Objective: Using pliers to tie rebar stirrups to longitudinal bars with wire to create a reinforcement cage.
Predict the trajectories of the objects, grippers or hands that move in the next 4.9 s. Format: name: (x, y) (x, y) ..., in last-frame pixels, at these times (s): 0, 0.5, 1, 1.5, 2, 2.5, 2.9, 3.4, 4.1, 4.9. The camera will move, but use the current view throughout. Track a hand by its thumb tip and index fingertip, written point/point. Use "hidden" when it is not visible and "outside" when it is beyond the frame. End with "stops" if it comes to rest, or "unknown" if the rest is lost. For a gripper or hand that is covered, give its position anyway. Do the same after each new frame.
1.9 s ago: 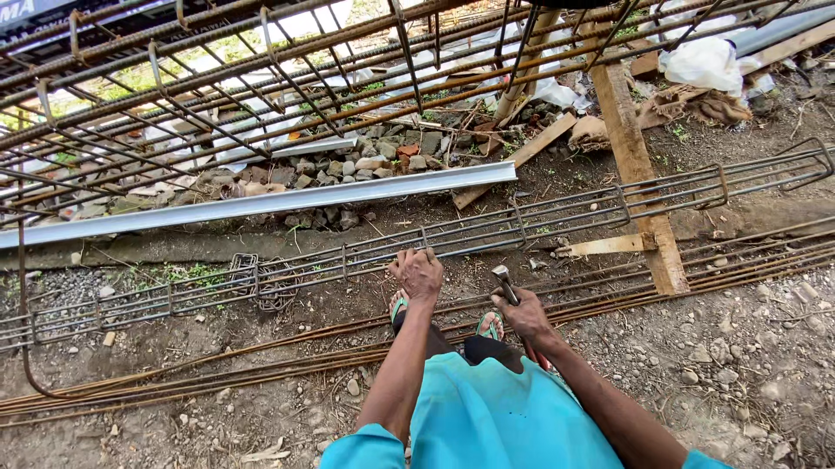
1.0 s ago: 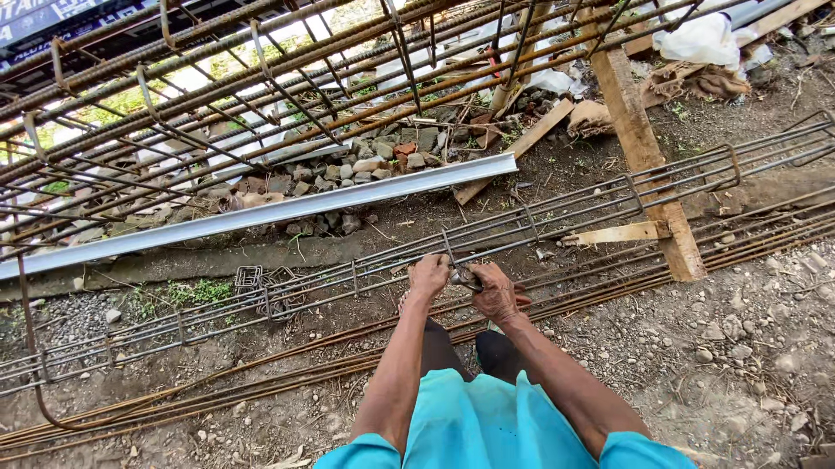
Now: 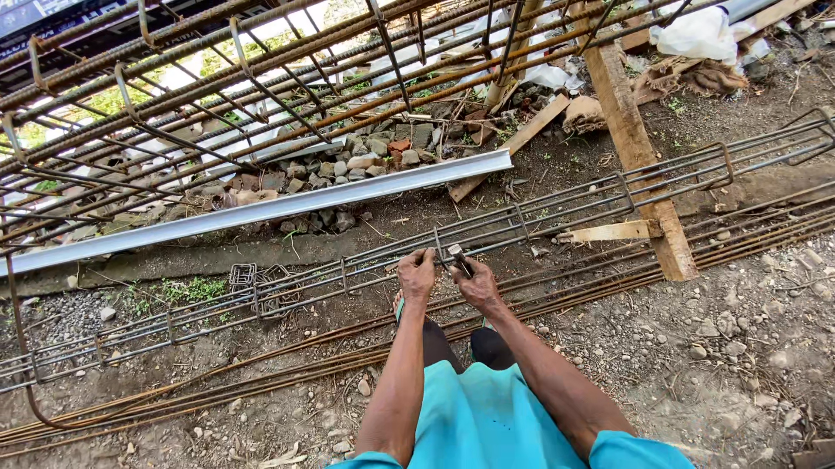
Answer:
red-handled pliers: (468, 272) (463, 282) (458, 277) (460, 277) (460, 277) (458, 275) (459, 269) (450, 274) (433, 314) (462, 330)
left hand: (434, 252)/(435, 254) (425, 246)/(431, 249) (428, 254)/(435, 258) (445, 260)/(444, 258) (439, 257)/(440, 268) (438, 252)/(432, 267) (449, 260)/(432, 268) (438, 259)/(435, 266) (450, 260)/(441, 267) (443, 265)/(432, 263)
right hand: (448, 266)/(450, 269) (444, 267)/(448, 268) (436, 262)/(442, 269) (440, 264)/(442, 266) (447, 266)/(446, 269) (441, 267)/(442, 271) (439, 268)/(442, 271) (436, 269)/(449, 272) (425, 283)/(434, 291) (439, 321)/(440, 310)

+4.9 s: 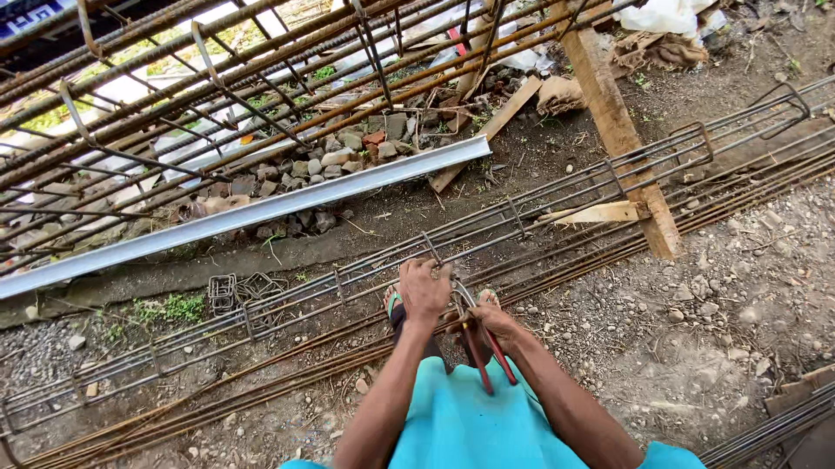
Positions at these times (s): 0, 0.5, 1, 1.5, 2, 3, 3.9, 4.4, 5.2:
red-handled pliers: (475, 331) (466, 327) (462, 311) (485, 329) (462, 293) (632, 319) (496, 267) (506, 247) (469, 225)
left hand: (448, 266)/(435, 265) (441, 289)/(442, 283) (472, 284)/(444, 288) (469, 268)/(476, 279) (464, 276)/(458, 292) (553, 300)/(573, 295) (470, 239)/(474, 226) (429, 234)/(425, 244) (423, 225)/(424, 231)
right hand: (452, 324)/(450, 313) (454, 320)/(448, 309) (456, 336)/(468, 290) (489, 346)/(474, 348) (477, 340)/(481, 325) (642, 347)/(604, 309) (496, 272)/(489, 266) (497, 254)/(492, 253) (469, 241)/(469, 238)

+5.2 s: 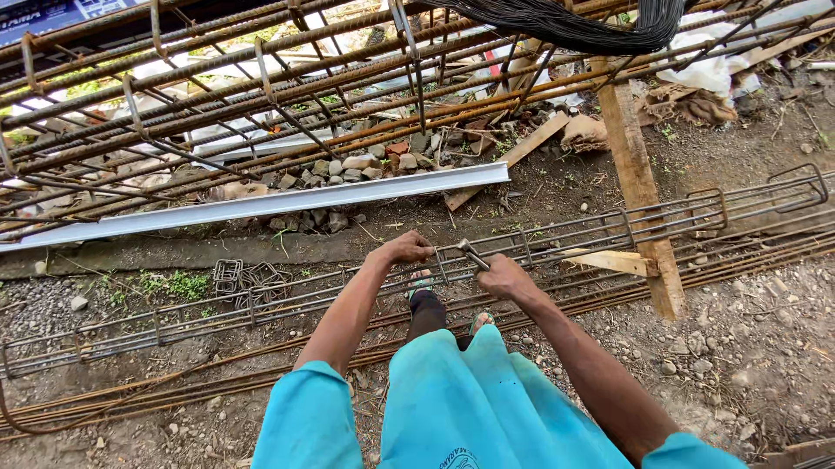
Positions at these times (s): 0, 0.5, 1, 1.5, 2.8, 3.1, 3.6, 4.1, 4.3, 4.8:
red-handled pliers: (479, 261) (463, 252) (470, 274) (465, 269) (467, 257) stops
left hand: (435, 253)/(434, 258) (438, 253)/(431, 263) (431, 240)/(432, 243) (429, 227)/(433, 231) (449, 244)/(454, 247) (449, 243)/(451, 251) (451, 241)/(446, 257) (437, 264)/(437, 263) (432, 264)/(438, 255) (425, 247)/(422, 251)
right hand: (477, 276)/(477, 273) (473, 268)/(472, 271) (456, 263)/(458, 267) (442, 251)/(447, 257) (450, 250)/(453, 254) stops

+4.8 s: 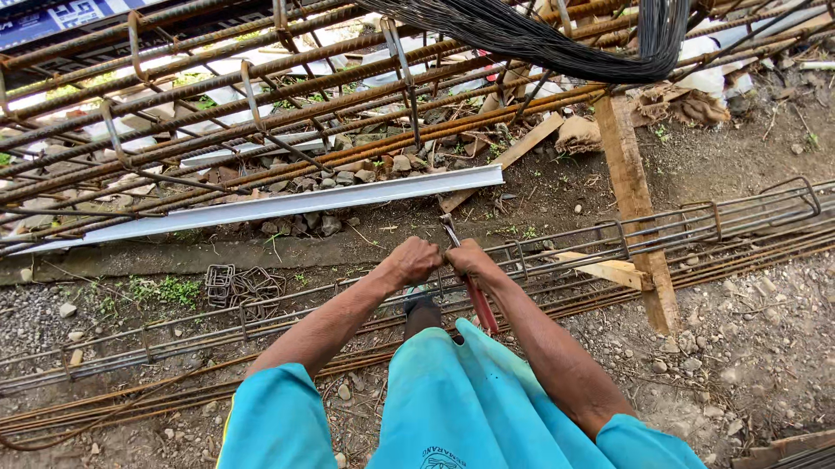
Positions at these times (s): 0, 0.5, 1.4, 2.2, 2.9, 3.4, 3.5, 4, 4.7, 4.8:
red-handled pliers: (467, 271) (472, 268) (457, 250) (473, 271) (476, 223) (484, 237) (472, 242) (497, 230) (486, 223) (488, 223)
left hand: (423, 263)/(420, 266) (432, 257)/(432, 262) (435, 262)/(435, 250) (433, 254)/(434, 259) (437, 245)/(440, 245) (469, 258)/(459, 238) (485, 245)/(470, 234) (474, 242)/(460, 214) (488, 229)/(474, 227) (493, 229)/(482, 228)
right hand: (452, 262)/(453, 262) (449, 263)/(453, 264) (440, 254)/(444, 256) (501, 273)/(456, 249) (476, 234)/(474, 233) (486, 266)/(476, 247) (483, 248)/(482, 238) (473, 249)/(495, 230) (499, 228)/(502, 222) (508, 226)/(491, 217)

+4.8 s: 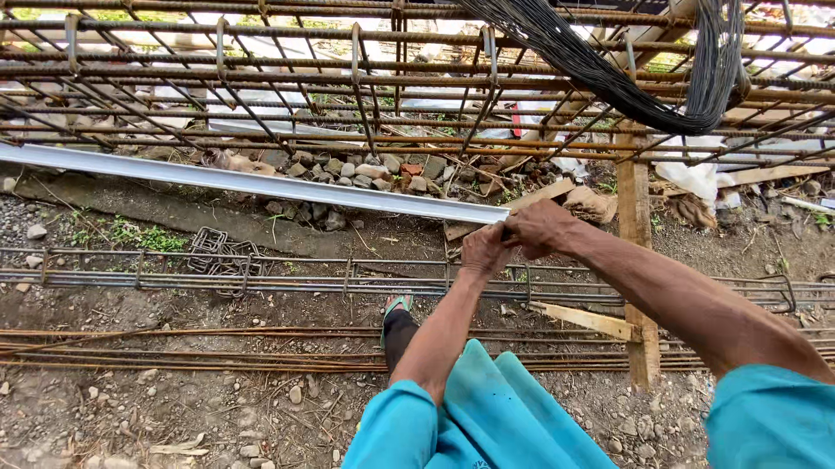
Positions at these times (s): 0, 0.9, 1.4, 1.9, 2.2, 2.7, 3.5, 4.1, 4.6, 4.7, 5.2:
red-handled pliers: (514, 237) (557, 451) (589, 450) (556, 380) (601, 383) (659, 406) (652, 375) (575, 353) (466, 331) (442, 335) (441, 334)
left hand: (518, 242)/(509, 239) (526, 431)/(523, 428) (617, 457)/(614, 450) (520, 375)/(524, 378) (527, 331)/(518, 318) (527, 276)/(520, 281) (440, 313)/(402, 271) (440, 305)/(403, 262) (458, 269)/(423, 268) (458, 270)/(423, 269) (450, 270)/(426, 266)
right hand: (533, 242)/(517, 233) outside/(591, 468) (574, 441)/(578, 446) (536, 386)/(534, 388) (578, 370)/(575, 369) (637, 399)/(628, 398) (629, 376)/(624, 374) (562, 360)/(554, 363) (445, 318)/(445, 316) (433, 326)/(434, 318) (433, 326)/(448, 312)

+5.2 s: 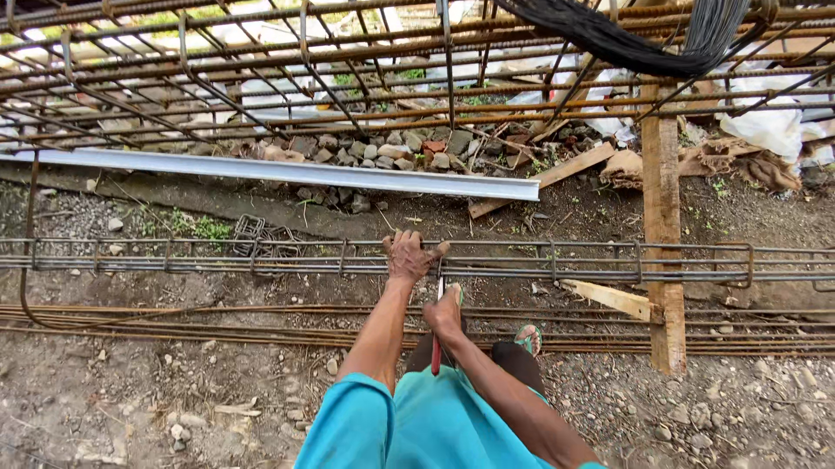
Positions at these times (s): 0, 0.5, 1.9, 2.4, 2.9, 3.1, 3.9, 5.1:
red-handled pliers: (438, 313) (459, 297) (451, 308) (561, 359) (599, 282) (571, 267) (553, 263) (605, 346)
long narrow rebar cage: (440, 258) (437, 261) (436, 259) (441, 262) (455, 268) (446, 274) (436, 273) (452, 272)
left hand: (443, 247)/(421, 244) (444, 245)/(423, 247) (441, 249)/(439, 230) (484, 281)/(494, 299) (483, 268)/(483, 280) (485, 272)/(486, 284) (519, 302)/(487, 268) (534, 289)/(527, 292)
right hand: (429, 305)/(448, 290) (450, 286)/(454, 292) (437, 296)/(447, 285) (562, 379)/(554, 373) (585, 286)/(581, 283) (556, 274)/(557, 278) (538, 270)/(539, 274) (586, 347)/(593, 327)

